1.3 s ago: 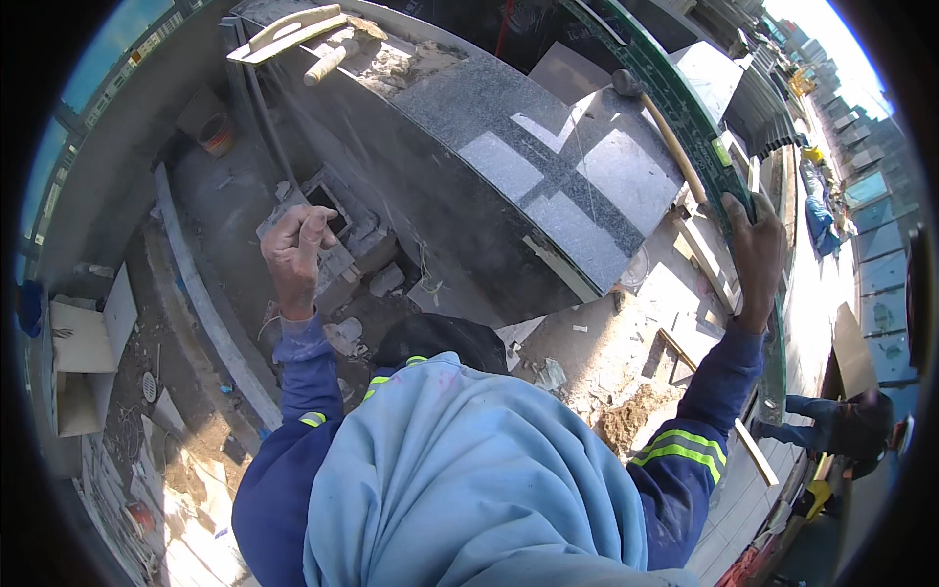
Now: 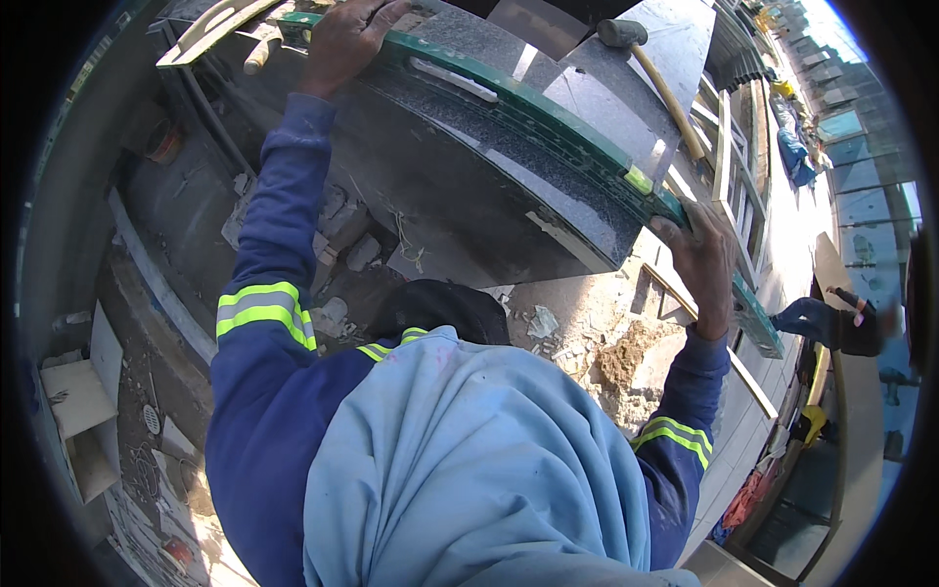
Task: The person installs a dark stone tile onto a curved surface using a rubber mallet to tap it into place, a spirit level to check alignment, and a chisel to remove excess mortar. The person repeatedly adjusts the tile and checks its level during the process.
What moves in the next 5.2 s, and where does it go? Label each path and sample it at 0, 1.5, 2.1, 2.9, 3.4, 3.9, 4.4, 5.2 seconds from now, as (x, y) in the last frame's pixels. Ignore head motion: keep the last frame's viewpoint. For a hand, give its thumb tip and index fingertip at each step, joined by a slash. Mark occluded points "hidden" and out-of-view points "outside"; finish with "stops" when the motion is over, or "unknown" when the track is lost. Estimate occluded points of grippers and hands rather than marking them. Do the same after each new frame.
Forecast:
long green spirit level: (587, 150) (566, 192) (567, 189) (691, 106) (656, 30) (607, 1) (555, 5) (555, 5)
left hand: (410, 30)/(393, 1) (358, 6)/(369, 14) (358, 9)/(366, 19) (263, 120)/(284, 133) (284, 324)/(293, 339) (366, 398)/(375, 410) (393, 400)/(387, 402) (399, 469)/(410, 469)
right hand: (656, 222)/(677, 202) (639, 251)/(675, 244) (638, 251)/(673, 243) (715, 189)/(734, 193) (697, 88)/(699, 88) (695, 63)/(699, 56) (642, 124)/(643, 102) (397, 315)/(396, 309)

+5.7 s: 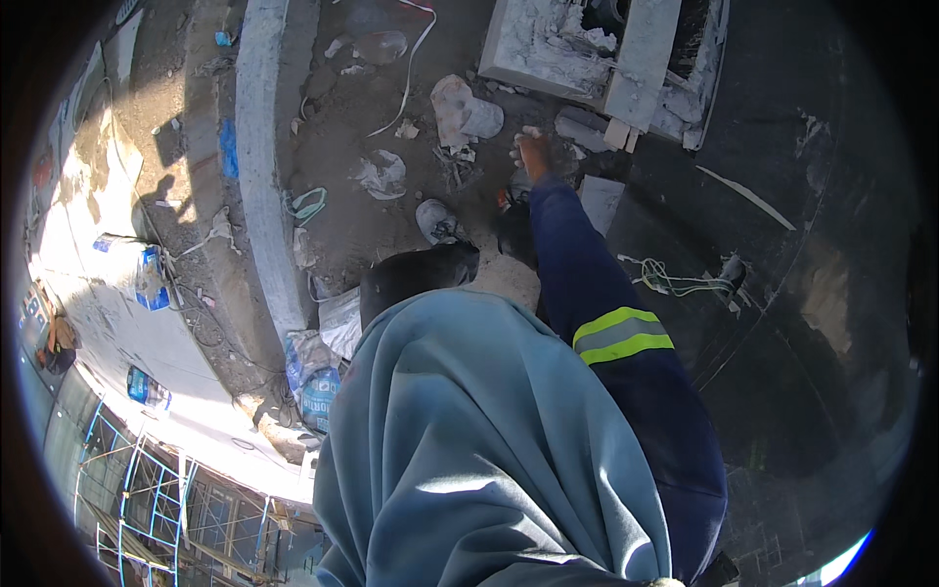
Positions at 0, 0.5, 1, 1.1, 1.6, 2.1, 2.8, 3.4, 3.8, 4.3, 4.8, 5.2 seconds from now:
small stone chip: hidden hidden (532, 157) (558, 178) hidden hidden (871, 478) hidden hidden hidden hidden hidden
right hand: (515, 137)/(520, 129) (517, 89)/(538, 94) (541, 147)/(547, 136) (570, 160)/(572, 154) unknown

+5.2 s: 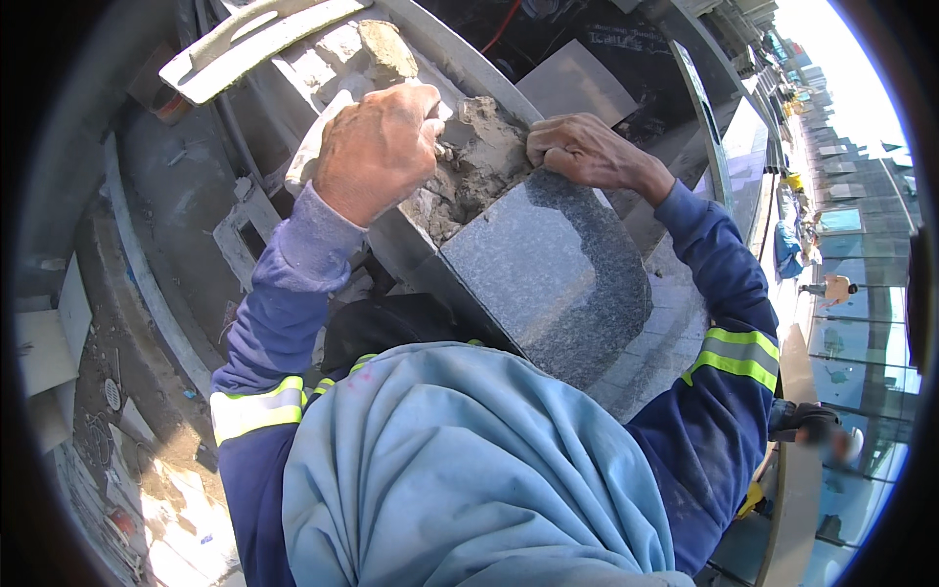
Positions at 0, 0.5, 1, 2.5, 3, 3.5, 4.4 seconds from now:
left hand: (438, 134)/(428, 124) (464, 93)/(461, 88) (477, 99)/(469, 91) (295, 299)/(296, 299) (334, 398)/(345, 412) (324, 419)/(321, 421) (220, 428)/(228, 427)
right hand: (545, 155)/(555, 159) (544, 154)/(552, 156) (541, 152)/(550, 157) (589, 120)/(579, 93) (663, 59)/(684, 60) unknown

